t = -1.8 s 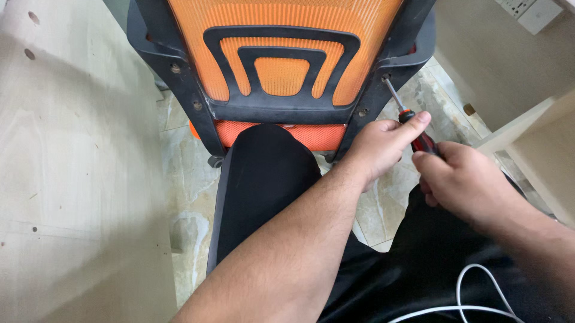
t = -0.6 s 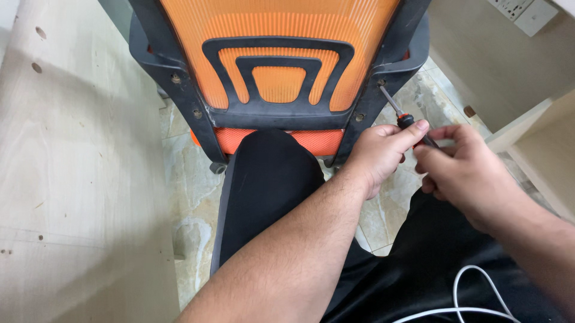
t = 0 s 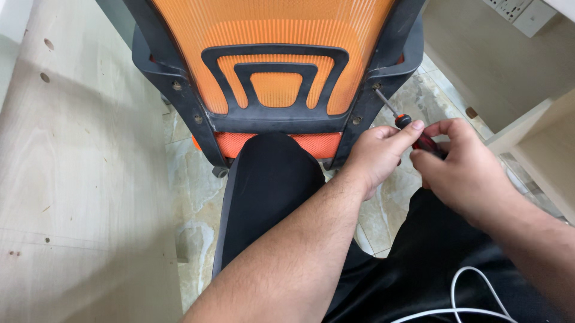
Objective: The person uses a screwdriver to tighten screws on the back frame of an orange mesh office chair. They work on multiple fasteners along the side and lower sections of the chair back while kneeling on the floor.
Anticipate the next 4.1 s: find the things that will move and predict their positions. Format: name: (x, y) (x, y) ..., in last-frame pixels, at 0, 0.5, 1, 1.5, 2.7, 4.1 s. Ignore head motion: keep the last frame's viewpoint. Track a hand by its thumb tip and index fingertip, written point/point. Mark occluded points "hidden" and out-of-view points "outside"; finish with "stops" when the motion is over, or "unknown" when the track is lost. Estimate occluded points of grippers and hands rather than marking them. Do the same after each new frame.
left hand: (420, 124)/(415, 143) (415, 127)/(416, 148) (413, 137)/(421, 152) (417, 138)/(419, 154) (412, 136)/(412, 150) (405, 133)/(408, 150)
right hand: (418, 157)/(431, 145) (418, 150)/(416, 149) (423, 148)/(414, 150) (424, 148)/(410, 157) (423, 150)/(414, 155) (417, 149)/(404, 158)

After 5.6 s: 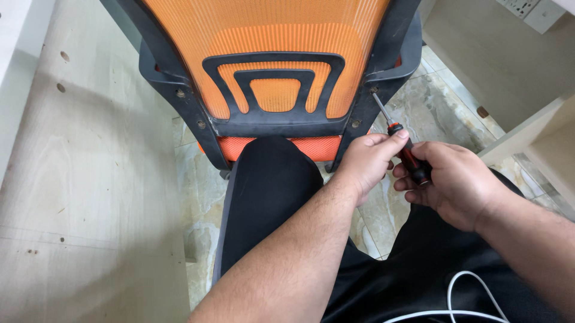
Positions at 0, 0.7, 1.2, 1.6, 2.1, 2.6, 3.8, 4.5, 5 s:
right hand: (412, 146)/(396, 155) (406, 157)/(405, 157) (416, 152)/(401, 161) (415, 149)/(395, 162) (407, 143)/(389, 156) (410, 145)/(392, 157) (412, 155)/(398, 167) (401, 161)/(398, 165) (404, 160)/(398, 167)

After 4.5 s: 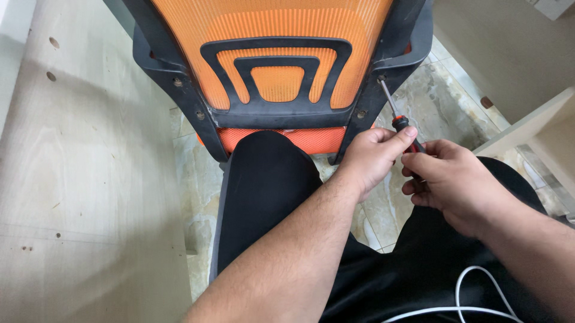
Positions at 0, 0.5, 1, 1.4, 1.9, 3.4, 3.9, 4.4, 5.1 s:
right hand: (409, 155)/(405, 158) (412, 153)/(404, 161) (422, 148)/(407, 160) (413, 149)/(403, 158) (417, 149)/(406, 156) (426, 148)/(410, 153) (423, 140)/(410, 153) (421, 133)/(398, 146) (403, 158)/(408, 164)

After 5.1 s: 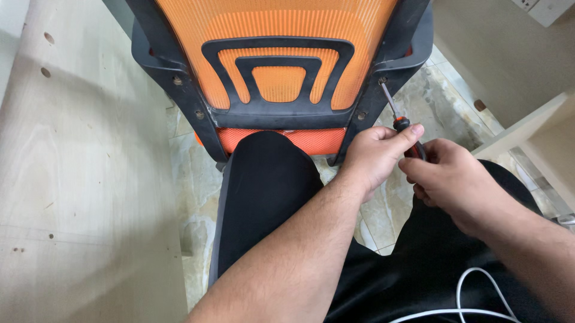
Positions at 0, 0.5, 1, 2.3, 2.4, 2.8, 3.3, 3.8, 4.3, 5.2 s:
right hand: (402, 160)/(407, 166) (407, 160)/(406, 169) (419, 155)/(408, 164) (418, 137)/(400, 149) (422, 142)/(404, 152) (422, 141)/(400, 150) (414, 155)/(399, 162) (407, 155)/(406, 168) (408, 156)/(406, 169) (416, 149)/(409, 160)

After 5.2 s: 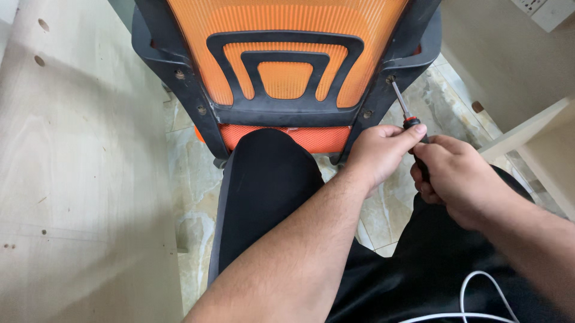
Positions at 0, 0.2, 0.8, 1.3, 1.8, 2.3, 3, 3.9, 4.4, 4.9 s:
red and black screwdriver: (413, 127) (415, 123) (416, 122) (416, 121) (419, 119) (423, 119) (420, 123) (418, 131) (412, 127) (412, 131)
left hand: (423, 127)/(417, 139) (420, 123)/(419, 142) (416, 119)/(423, 138) (417, 119)/(422, 138) (412, 123)/(414, 139) (409, 123)/(407, 138) (408, 123)/(404, 132) (375, 101)/(360, 131) (371, 117)/(354, 131) (368, 121)/(343, 129)
right hand: (421, 146)/(413, 157) (430, 137)/(412, 144) (432, 128)/(412, 141) (422, 136)/(411, 146) (421, 141)/(422, 157) (419, 147)/(426, 157) (426, 147)/(426, 151) (415, 148)/(416, 152) (410, 127)/(400, 141) (419, 137)/(409, 148)

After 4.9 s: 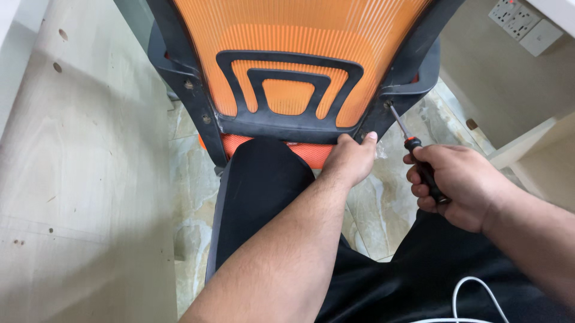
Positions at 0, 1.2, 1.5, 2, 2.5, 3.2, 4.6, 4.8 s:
red and black screwdriver: (414, 147) (419, 146) (417, 144) (420, 144) (421, 124) (414, 145) stops
left hand: (372, 136)/(346, 142) (381, 128)/(349, 140) (379, 133)/(352, 143) (380, 131)/(360, 145) (389, 134)/(361, 126) (384, 128)/(369, 123) (414, 135)/(411, 151) (419, 133)/(419, 149)
right hand: (420, 153)/(411, 164) (430, 153)/(420, 162) (421, 149)/(413, 158) (426, 150)/(413, 158) (412, 145)/(408, 137) (412, 159)/(405, 162) (431, 158)/(417, 166) (429, 156)/(407, 165)

